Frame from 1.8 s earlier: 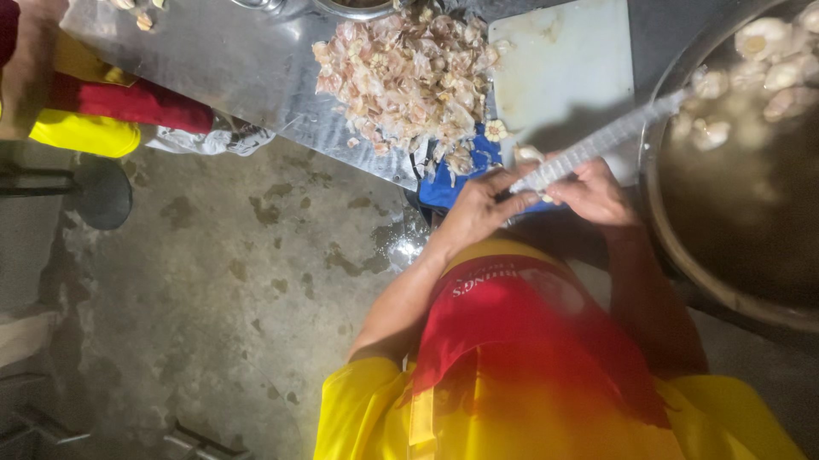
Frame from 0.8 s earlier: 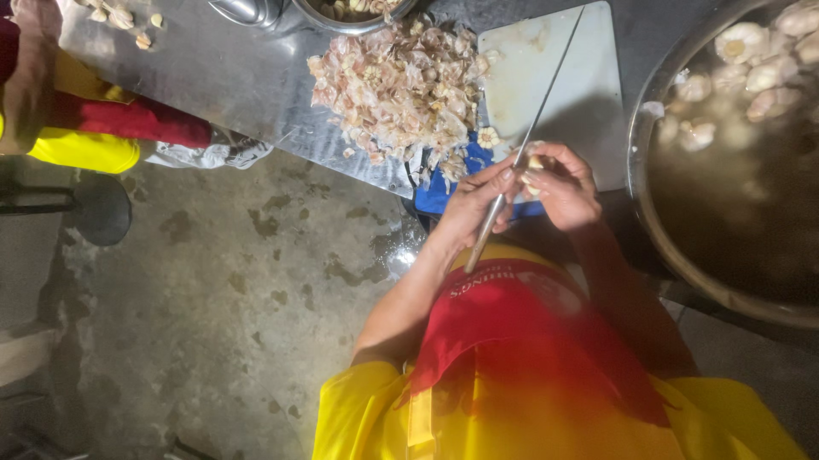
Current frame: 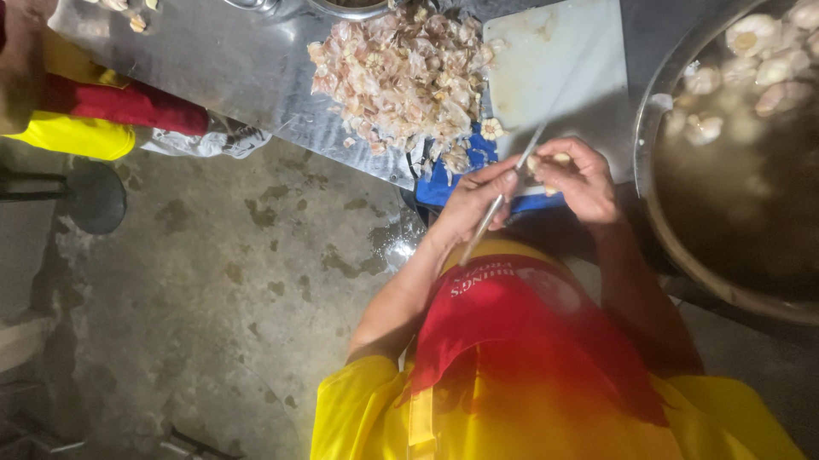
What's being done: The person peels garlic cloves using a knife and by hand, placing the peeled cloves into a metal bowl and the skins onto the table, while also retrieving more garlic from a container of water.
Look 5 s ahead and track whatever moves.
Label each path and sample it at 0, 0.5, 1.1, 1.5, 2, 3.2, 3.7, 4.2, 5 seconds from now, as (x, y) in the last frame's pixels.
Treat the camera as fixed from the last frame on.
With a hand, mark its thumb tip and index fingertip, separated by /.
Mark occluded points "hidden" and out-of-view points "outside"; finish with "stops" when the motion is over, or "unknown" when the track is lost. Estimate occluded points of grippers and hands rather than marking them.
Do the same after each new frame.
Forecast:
long kitchen knife: (527, 151) (531, 141) (475, 110) (447, 95) hidden (541, 142) (542, 156) (543, 167) (556, 168)
cluster of garlic cloves: (548, 167) (549, 159) (558, 181) (522, 155) hidden hidden hidden hidden hidden
garlic bulb: hidden hidden hidden hidden hidden (776, 204) (642, 153) (562, 147) (563, 157)
left hand: (513, 182)/(522, 163) (513, 173)/(521, 155) (457, 157)/(459, 154) (421, 141)/(426, 122) (495, 182)/(497, 167) (524, 194)/(528, 205) (499, 209)/(502, 197) (513, 214)/(507, 212) (515, 222)/(513, 208)
right hand: (540, 172)/(535, 156) (534, 165)/(535, 145) (557, 165)/(551, 159) (518, 161)/(521, 159) outside (787, 219)/(789, 181) (632, 172)/(653, 136) (554, 163)/(566, 139) (563, 167)/(570, 152)

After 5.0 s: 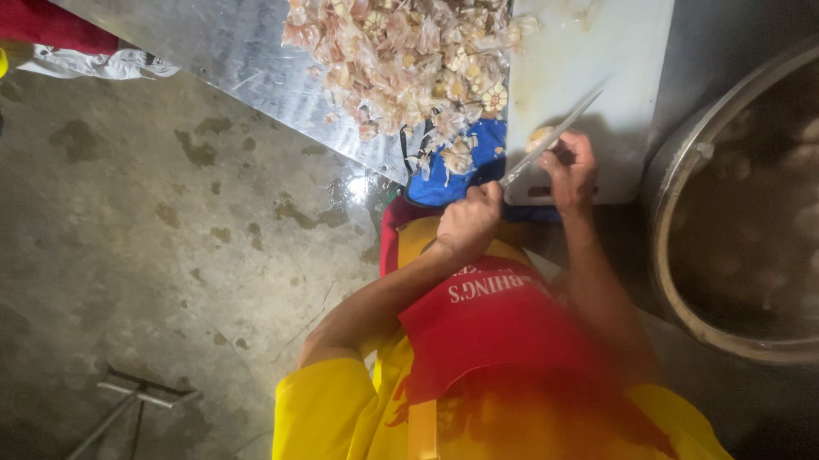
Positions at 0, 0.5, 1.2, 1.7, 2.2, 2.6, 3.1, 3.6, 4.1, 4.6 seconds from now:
long kitchen knife: (535, 153) (545, 121) (529, 155) (530, 159) (544, 131) (523, 166) (535, 144) (552, 147) (577, 153) (511, 119)
garlic bulb: (543, 139) (537, 134) (545, 143) (538, 143) (538, 147) (538, 150) (538, 143) (541, 152) (536, 167) (538, 176)
left hand: (482, 209)/(482, 194) (504, 171)/(502, 165) (483, 206)/(478, 202) (476, 213)/(481, 200) (500, 176)/(501, 158) (468, 220)/(472, 205) (488, 182)/(487, 179) (474, 183)/(471, 177) (533, 211)/(518, 156) (494, 169)/(484, 136)
right hand: (542, 152)/(552, 134) (535, 151)/(551, 135) (542, 156)/(552, 134) (540, 156)/(546, 137) (533, 161)/(549, 143) (542, 162)/(545, 146) (538, 154)/(543, 138) (546, 162)/(549, 136) (555, 182)/(549, 147) (542, 183)/(539, 157)

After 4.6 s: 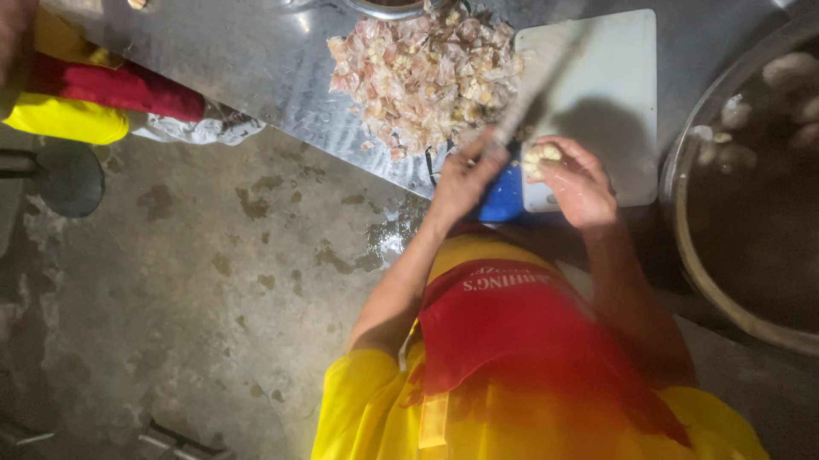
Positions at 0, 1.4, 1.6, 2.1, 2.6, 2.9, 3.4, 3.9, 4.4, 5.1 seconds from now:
long kitchen knife: (514, 118) (538, 138) (501, 135) (567, 138) (571, 136) (565, 125) (576, 142) (565, 131) (527, 120) (500, 128)
left hand: (502, 156)/(495, 137) (519, 179)/(526, 153) (498, 156)/(505, 141) (530, 190)/(530, 152) (525, 184)/(523, 149) (526, 180)/(528, 152) (531, 188)/(526, 148) (520, 181)/(517, 146) (507, 161)/(512, 139) (476, 157)/(478, 148)
right hand: (544, 165)/(539, 143) (542, 171)/(538, 148) (545, 169)/(540, 146) (541, 178)/(532, 151) (543, 168)/(536, 144) (541, 168)/(534, 146) (545, 169)/(540, 147) (537, 177)/(532, 151) (539, 177)/(532, 152) (550, 89)/(576, 41)

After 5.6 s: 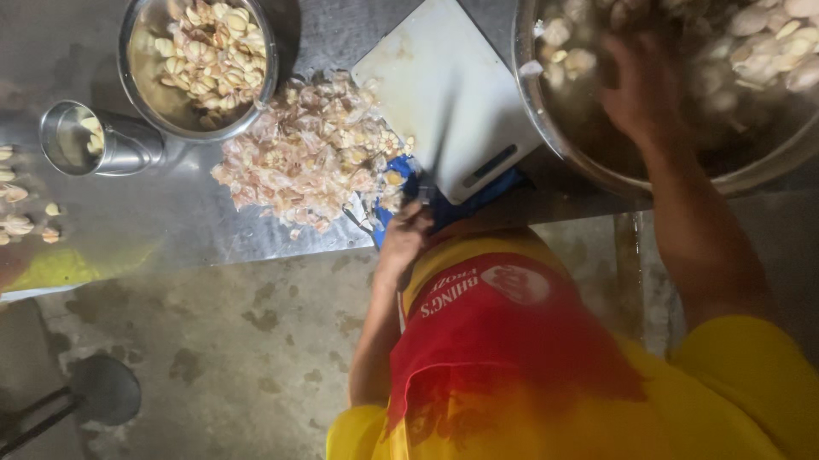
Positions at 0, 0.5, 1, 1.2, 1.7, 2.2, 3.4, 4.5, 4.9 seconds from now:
long kitchen knife: (420, 172) (365, 164) (362, 201) (394, 171) (419, 176) (420, 157) (426, 179) (409, 158) (375, 168)
garlic bulb: hidden hidden (425, 153) (422, 155) (425, 155) (427, 159) (435, 162) (410, 179) (415, 183)
left hand: (426, 213)/(433, 203) (369, 215)/(371, 203) (376, 238)/(372, 223) (393, 220)/(387, 213) (408, 230)/(405, 222) (414, 211)/(409, 201) (410, 226)/(410, 218) (408, 209)/(393, 180) (373, 200)/(379, 176)
right hand: (591, 88)/(603, 45) (631, 37)/(662, 5) (436, 159)/(422, 134) (425, 168)/(418, 144) (429, 163)/(428, 146) (428, 163)/(432, 146) (440, 161)/(438, 147) (427, 191)/(409, 167) (421, 183)/(404, 168)

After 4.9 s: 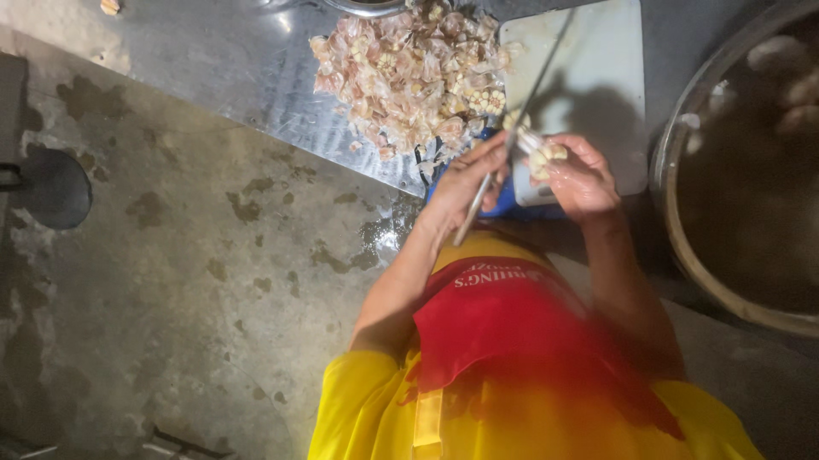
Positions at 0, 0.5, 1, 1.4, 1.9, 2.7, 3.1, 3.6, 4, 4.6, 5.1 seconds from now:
long kitchen knife: (518, 125) (584, 137) (521, 129) (501, 115) (577, 133) (547, 127) (577, 124) (515, 118) (580, 134) (569, 131) (531, 122)
garlic bulb: (546, 160) (540, 150) (530, 160) (534, 156) (534, 162) (540, 163) (537, 153) (537, 154) (533, 159) (534, 153) (549, 152)
left hand: (502, 155)/(511, 135) (536, 193)/(521, 144) (504, 162)/(521, 150) (500, 152)/(500, 134) (529, 184)/(529, 150) (514, 168)/(517, 145) (538, 183)/(528, 141) (505, 153)/(504, 130) (535, 193)/(532, 149) (526, 186)/(520, 144) (512, 169)/(507, 141)

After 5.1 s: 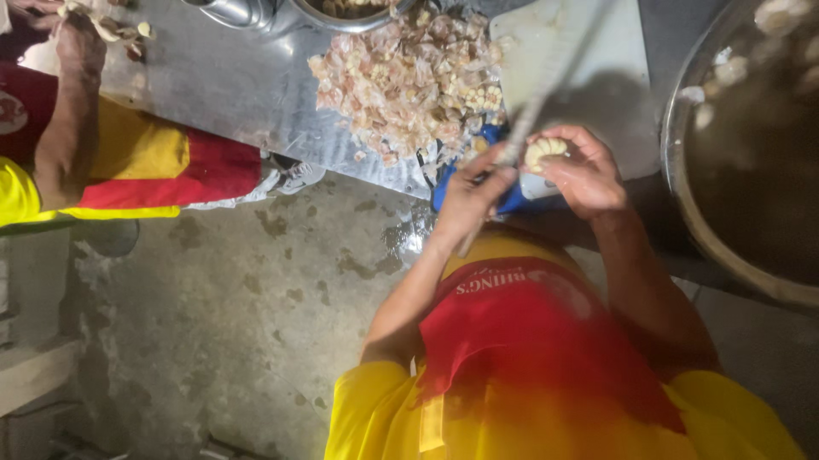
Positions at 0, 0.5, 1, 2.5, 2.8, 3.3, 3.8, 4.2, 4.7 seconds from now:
long kitchen knife: (525, 125) (535, 128) (569, 132) (566, 131) (531, 131) (524, 130) (484, 134) (454, 137) (420, 172)
garlic bulb: (545, 153) (544, 150) (537, 151) (540, 154) (544, 154) (545, 158) (539, 147) (521, 149) hidden
left hand: (510, 174)/(504, 147) (516, 171)/(519, 146) (530, 191)/(522, 147) (537, 189)/(530, 142) (512, 170)/(523, 147) (501, 170)/(512, 145) (485, 161)/(483, 137) (468, 155)/(482, 151) (437, 183)/(443, 170)
right hand: (548, 161)/(546, 135) (542, 163)/(546, 138) (545, 159)/(542, 131) (557, 155)/(553, 133) (552, 152)/(547, 134) (541, 153)/(539, 140) (558, 131)/(538, 132) (531, 124)/(519, 122) (477, 73)/(490, 31)

